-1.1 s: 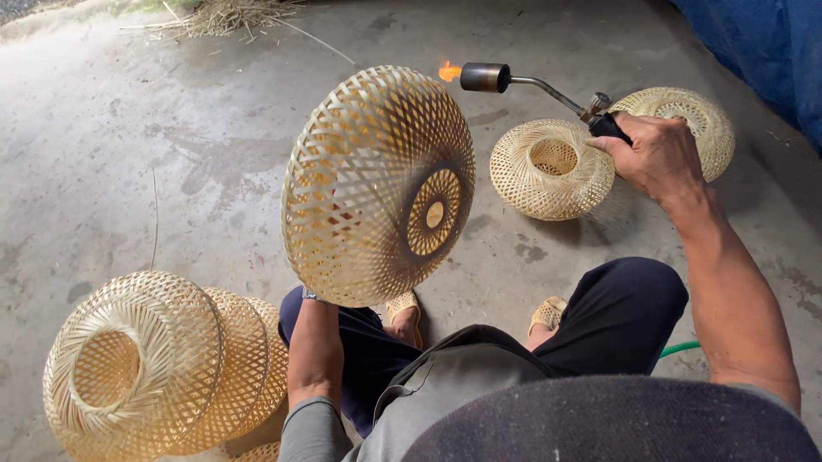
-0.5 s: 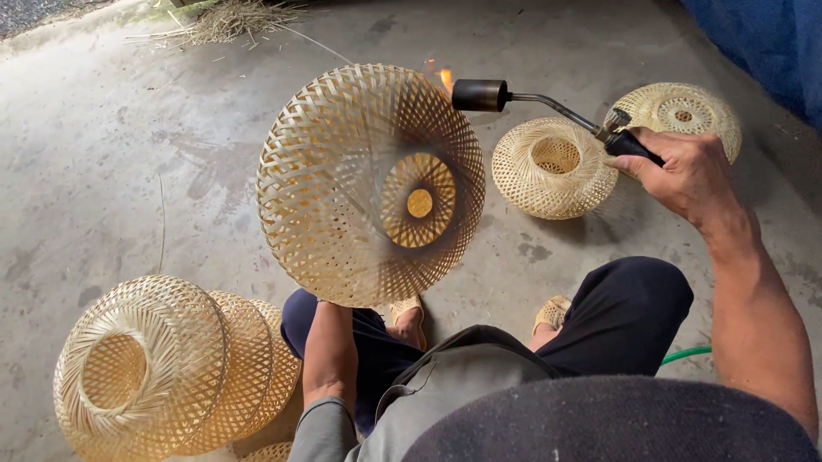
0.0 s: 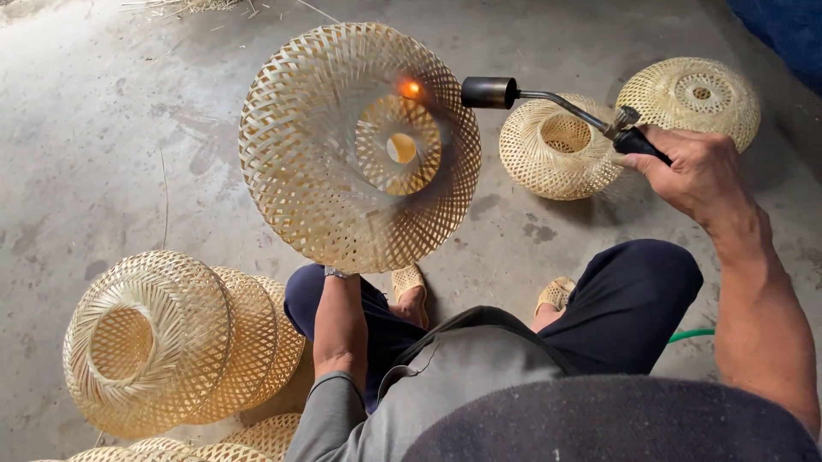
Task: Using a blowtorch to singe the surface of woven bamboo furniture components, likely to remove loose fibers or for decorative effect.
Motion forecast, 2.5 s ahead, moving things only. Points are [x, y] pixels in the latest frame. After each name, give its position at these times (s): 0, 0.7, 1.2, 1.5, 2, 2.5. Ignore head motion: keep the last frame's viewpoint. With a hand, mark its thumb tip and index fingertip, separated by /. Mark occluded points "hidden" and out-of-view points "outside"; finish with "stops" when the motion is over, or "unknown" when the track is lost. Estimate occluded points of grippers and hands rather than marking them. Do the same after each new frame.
gas blowtorch with black handle: [565, 104] [536, 136] [531, 145] [512, 128] [518, 109] [496, 152]
left hand: [309, 182]/[331, 165] [324, 189]/[340, 170] [325, 200]/[337, 182] [327, 199]/[339, 180] [321, 198]/[336, 177] [303, 172]/[324, 156]
right hand: [625, 162]/[635, 145] [594, 184]/[598, 168] [583, 186]/[592, 175] [571, 169]/[578, 153] [573, 150]/[581, 137] [568, 184]/[566, 162]

